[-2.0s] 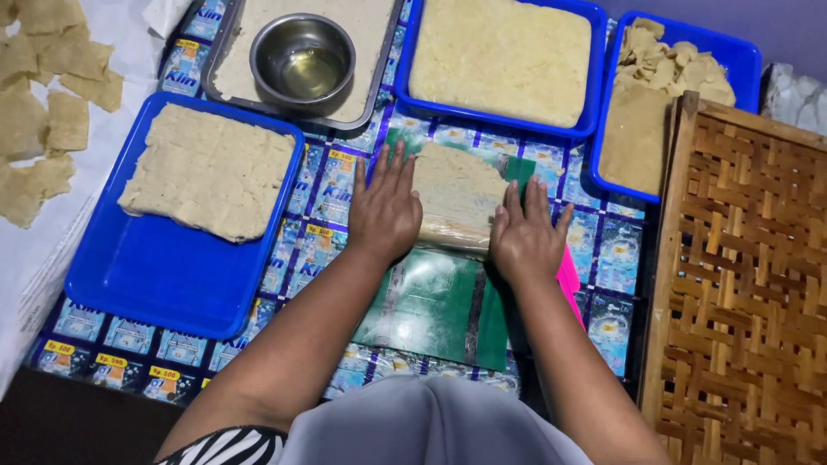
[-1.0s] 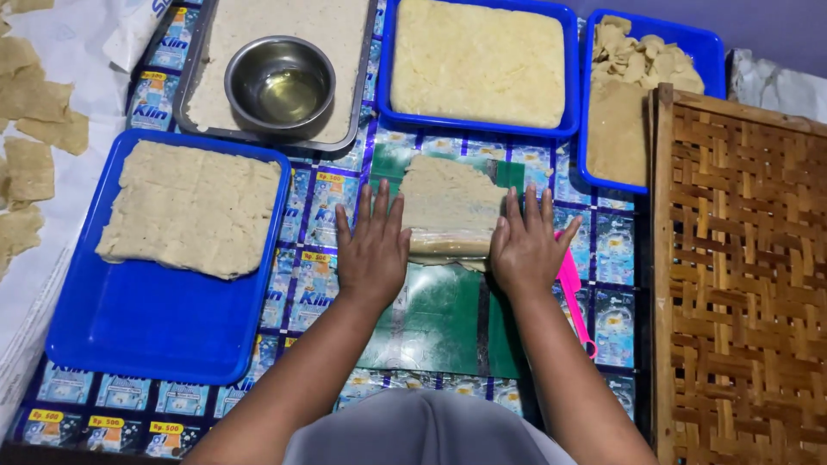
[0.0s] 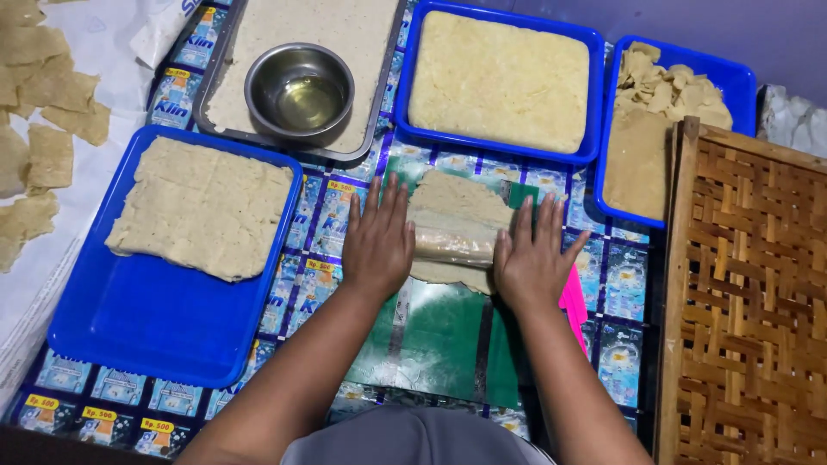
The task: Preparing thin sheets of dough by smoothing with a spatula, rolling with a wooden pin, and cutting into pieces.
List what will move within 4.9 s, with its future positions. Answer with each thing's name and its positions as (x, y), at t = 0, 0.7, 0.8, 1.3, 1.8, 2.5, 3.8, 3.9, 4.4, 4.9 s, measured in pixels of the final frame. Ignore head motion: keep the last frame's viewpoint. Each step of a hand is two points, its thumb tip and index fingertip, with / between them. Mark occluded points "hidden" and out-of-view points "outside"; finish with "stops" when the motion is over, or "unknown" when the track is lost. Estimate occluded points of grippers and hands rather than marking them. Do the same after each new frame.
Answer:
wooden rolling pin: (454, 245) (451, 250) (452, 239) (450, 233) (457, 244) (453, 208) (420, 325) (410, 318) (401, 324) (402, 325)
pink plastic spatula: (575, 305) (575, 305) (575, 305) (575, 305) (575, 305) hidden (570, 288) (571, 290) (552, 249) (526, 237)
left hand: (412, 221)/(404, 183) (412, 234)/(406, 194) (414, 217)/(407, 180) (410, 215)/(406, 177) (419, 211)/(415, 171) (414, 150)/(407, 103) (386, 322)/(386, 286) (373, 316)/(373, 282) (375, 330)/(368, 288) (378, 330)/(368, 288)
right hand: (500, 230)/(525, 197) (494, 247)/(526, 211) (495, 231)/(528, 196) (492, 231)/(514, 195) (500, 218)/(516, 192) (500, 159)/(526, 120) (575, 308)/(589, 292) (579, 306)/(589, 291) (561, 253)/(565, 249) (534, 239)/(540, 238)

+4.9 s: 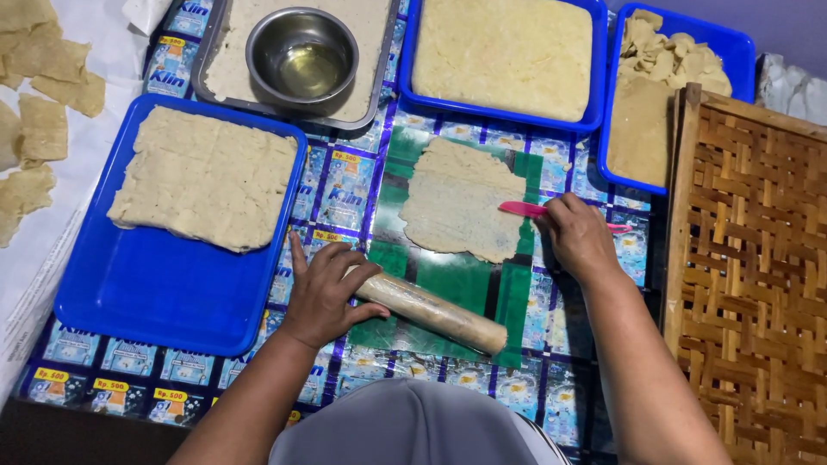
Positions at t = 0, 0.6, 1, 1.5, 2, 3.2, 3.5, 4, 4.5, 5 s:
wooden rolling pin: (416, 305) (419, 306) (419, 306) (419, 306) (418, 309) (409, 342) (408, 339) (404, 344) (391, 336) (379, 333)
pink plastic spatula: (552, 216) (543, 214) (521, 206) (492, 196) (458, 189) (505, 270) (507, 260) (507, 237) (438, 256) (430, 253)
left hand: (391, 310)/(380, 268) (392, 309)/(382, 268) (392, 309)/(382, 268) (390, 309)/(379, 269) (391, 314)/(377, 271) (385, 296)/(370, 285) (385, 296)/(370, 284) (381, 294)/(369, 288) (376, 292)/(367, 290) (371, 291)/(363, 291)
right hand: (544, 217)/(549, 217) (537, 218)/(543, 219) (514, 211)/(520, 211) (485, 203)/(492, 200) (454, 195)/(462, 190) (503, 274)/(515, 275) (505, 261)/(519, 261) (501, 234)/(513, 242) (438, 258)/(448, 268) (431, 253)/(439, 260)

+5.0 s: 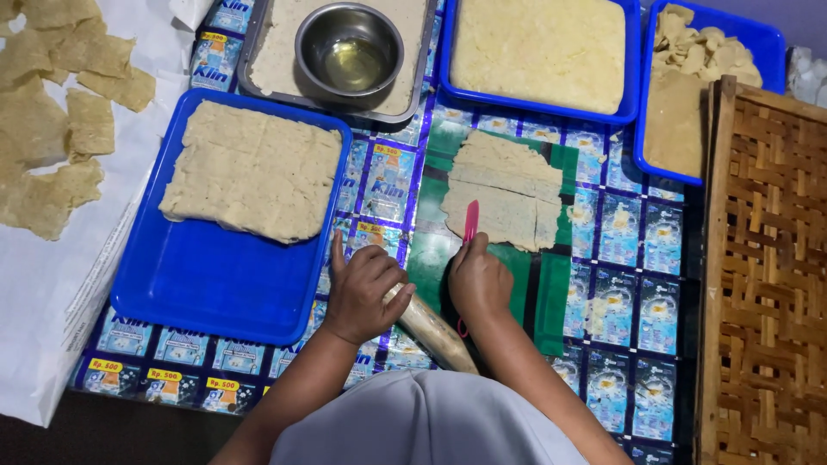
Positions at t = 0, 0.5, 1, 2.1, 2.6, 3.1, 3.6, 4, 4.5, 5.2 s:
wooden rolling pin: (424, 325) (422, 323) (426, 328) (434, 328) (438, 329) stops
pink plastic spatula: (468, 245) (470, 220) (495, 255) (538, 226) (592, 229) (582, 238) (573, 237) (548, 231) (510, 223) (578, 281)
right hand: (466, 246)/(473, 253) (468, 221)/(475, 226) (491, 254)/(499, 263) (532, 226)/(539, 238) (592, 240)/(593, 235) (591, 243)/(589, 244) (583, 244)/(580, 242) (557, 238)/(553, 237) (518, 236)/(518, 228) (580, 275)/(577, 280)

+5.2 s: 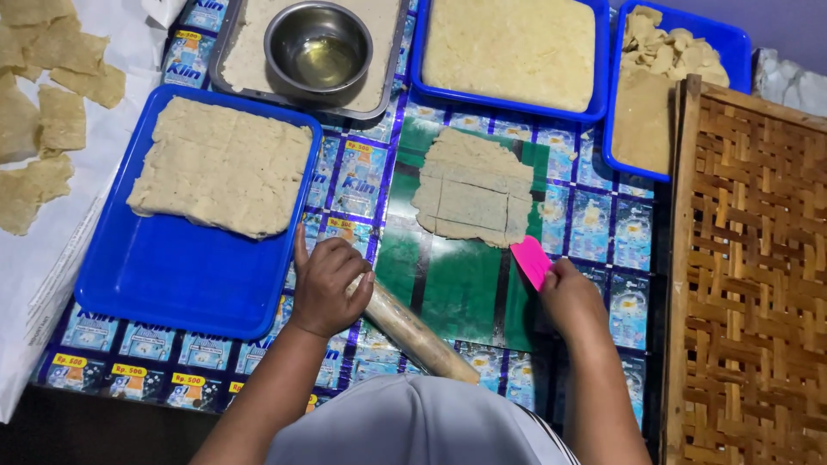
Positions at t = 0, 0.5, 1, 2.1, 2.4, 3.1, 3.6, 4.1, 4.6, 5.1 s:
pink plastic spatula: (547, 280) (572, 203) (564, 256) (498, 207) (501, 184) (502, 217) (452, 247) (472, 177) (559, 210) (551, 197)
right hand: (547, 274)/(547, 279) (574, 200)/(573, 205) (566, 248)/(564, 261) (503, 210)/(494, 203) (504, 195)/(502, 182) (514, 227)/(500, 207) (458, 271)/(442, 242) (481, 186)/(479, 177) (560, 222)/(561, 210) (552, 207)/(552, 198)

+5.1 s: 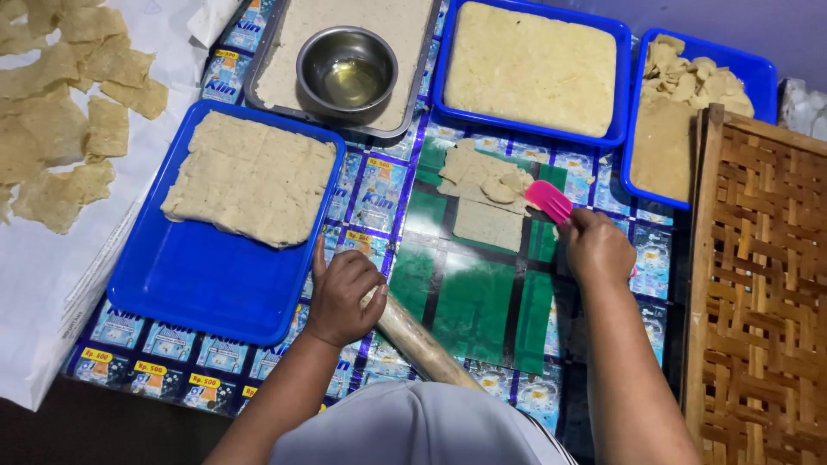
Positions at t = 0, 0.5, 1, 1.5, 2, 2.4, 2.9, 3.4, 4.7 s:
wooden rolling pin: (413, 341) (418, 343) (417, 323) stops
pink plastic spatula: (570, 218) (545, 276) (533, 277) (507, 250) (514, 255) (503, 262) (454, 255) (489, 243) (489, 230)
thin rectangular dough piece: (488, 225) (488, 225) (488, 225) (490, 212) (492, 216) (487, 217) (430, 202) (463, 206) (671, 217)
left hand: (386, 286)/(381, 287) (393, 286)/(388, 288) (441, 282)/(447, 263) (494, 203)/(497, 213) (500, 209)/(489, 212) (482, 211)/(484, 203) (415, 188)/(414, 180) (458, 190)/(462, 181) (522, 257)/(517, 223)
right hand: (571, 228)/(571, 219) (542, 272)/(547, 282) (529, 270)/(525, 281) (508, 254)/(513, 257) (515, 254)/(515, 261) (502, 257)/(496, 262) (455, 247)/(451, 259) (507, 224)/(493, 220) (701, 198)/(690, 194)

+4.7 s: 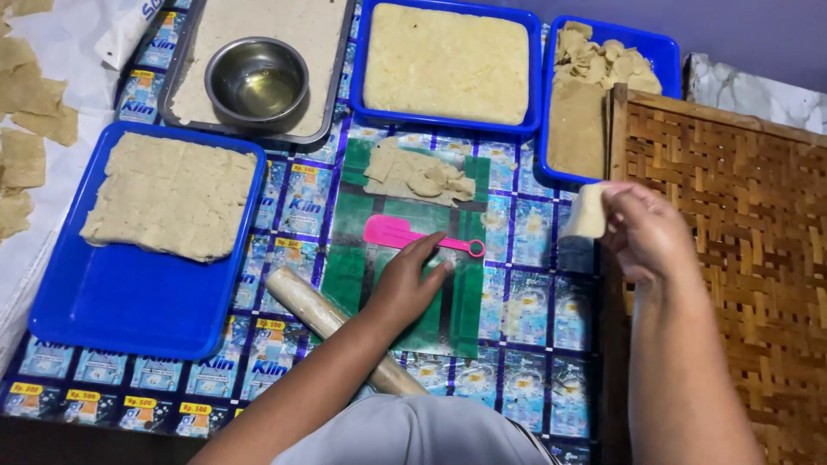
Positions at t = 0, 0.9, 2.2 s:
thin rectangular dough piece: (585, 213) (649, 115) (643, 118)
left hand: (448, 266)/(444, 232) (419, 290)/(420, 260) (426, 287)/(430, 260)
right hand: (609, 193)/(599, 189) (686, 101)/(682, 100) (699, 141)/(697, 131)

